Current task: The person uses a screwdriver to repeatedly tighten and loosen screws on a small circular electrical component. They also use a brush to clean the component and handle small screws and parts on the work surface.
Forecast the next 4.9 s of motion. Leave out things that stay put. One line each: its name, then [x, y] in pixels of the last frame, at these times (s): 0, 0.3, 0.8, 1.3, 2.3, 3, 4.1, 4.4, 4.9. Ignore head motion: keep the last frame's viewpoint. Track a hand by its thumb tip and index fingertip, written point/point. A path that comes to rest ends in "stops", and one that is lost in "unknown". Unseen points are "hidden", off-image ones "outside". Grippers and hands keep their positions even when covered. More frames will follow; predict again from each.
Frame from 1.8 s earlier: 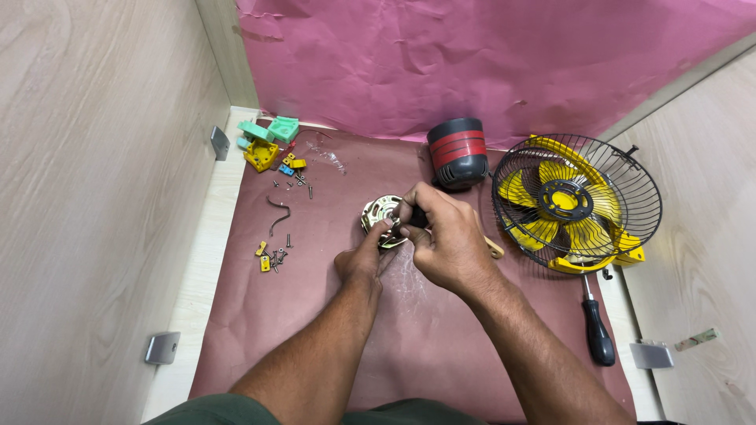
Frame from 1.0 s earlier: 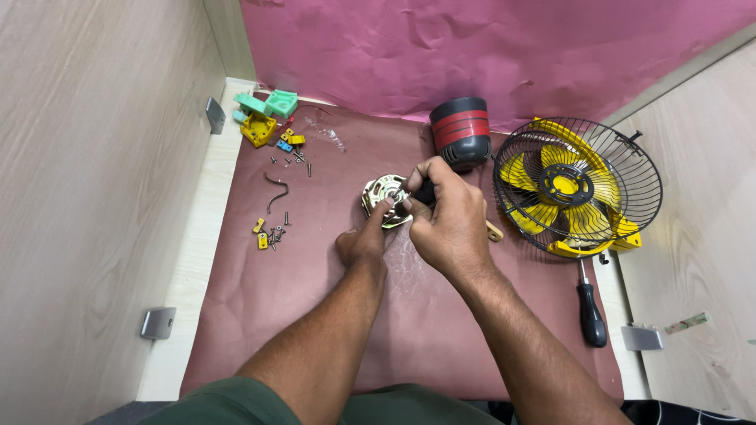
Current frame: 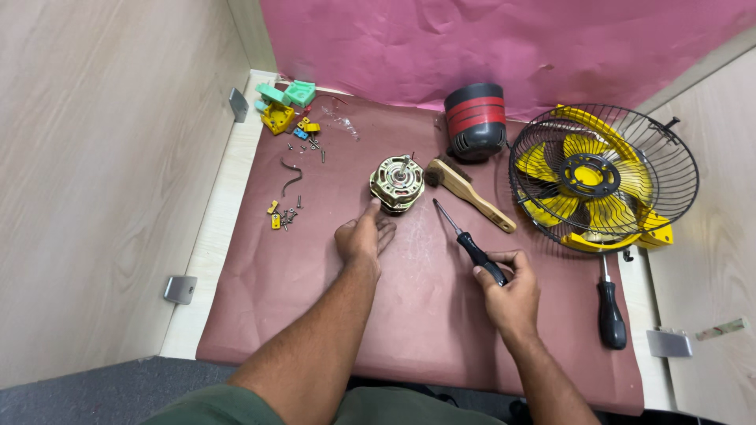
black-handled Phillips screwdriver: [470, 244] [457, 250] [449, 250] [451, 246] [452, 245] [446, 245] stops
left hand: [377, 202]/[381, 217] [315, 230]/[313, 230] [288, 210]/[280, 204] [317, 196]/[306, 201] [362, 185]/[351, 191] [265, 229]/[259, 215] [276, 218]/[278, 208] [282, 220]/[281, 211] [289, 223]/[286, 217]
right hand: [479, 269]/[491, 257] [464, 284]/[460, 265] [449, 282]/[443, 265] [447, 277]/[444, 268] stops

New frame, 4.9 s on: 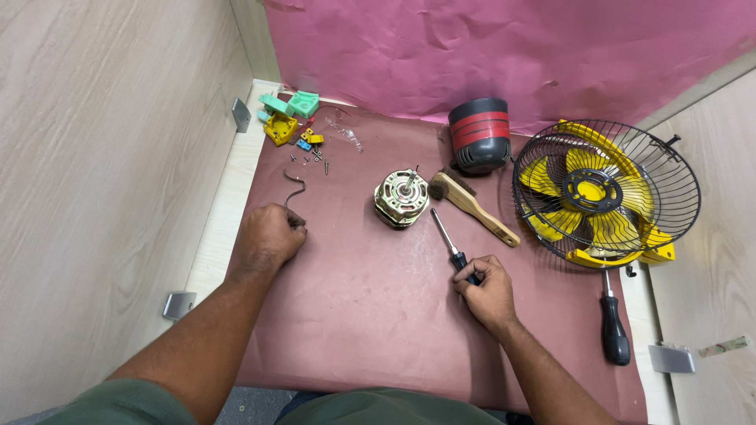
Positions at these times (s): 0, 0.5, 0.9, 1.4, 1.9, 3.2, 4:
black-handled Phillips screwdriver: [457, 257] [457, 256] [443, 227] [443, 227] [443, 227] [443, 227] [474, 228]
left hand: [301, 231]/[298, 225] [301, 216]/[300, 217] [335, 195]/[334, 192] [357, 202]/[356, 194] [368, 212]/[369, 205] [395, 189]/[377, 201] [391, 190]/[377, 208]
right hand: [458, 284]/[457, 280] [459, 283]/[460, 278] [440, 243]/[446, 220] [397, 202]/[416, 182] [399, 206]/[415, 184] [423, 223]/[443, 190] [477, 255]/[485, 240]

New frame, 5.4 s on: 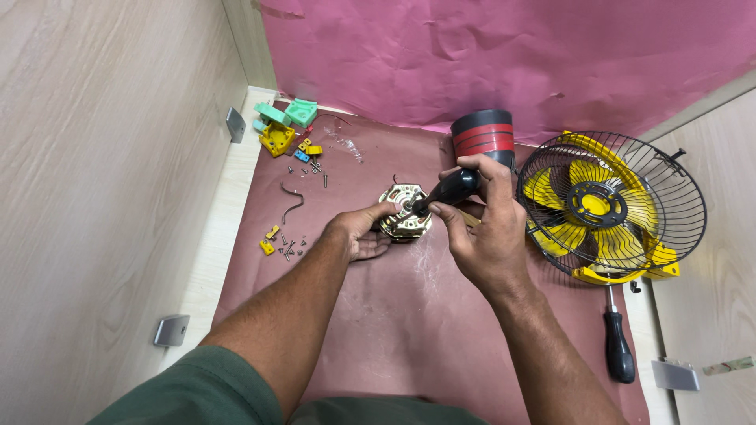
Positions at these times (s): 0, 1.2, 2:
black-handled Phillips screwdriver: [444, 192] [421, 190] [413, 185]
right hand: [435, 204]/[465, 160] [422, 200]/[425, 151] [409, 192]/[400, 151]

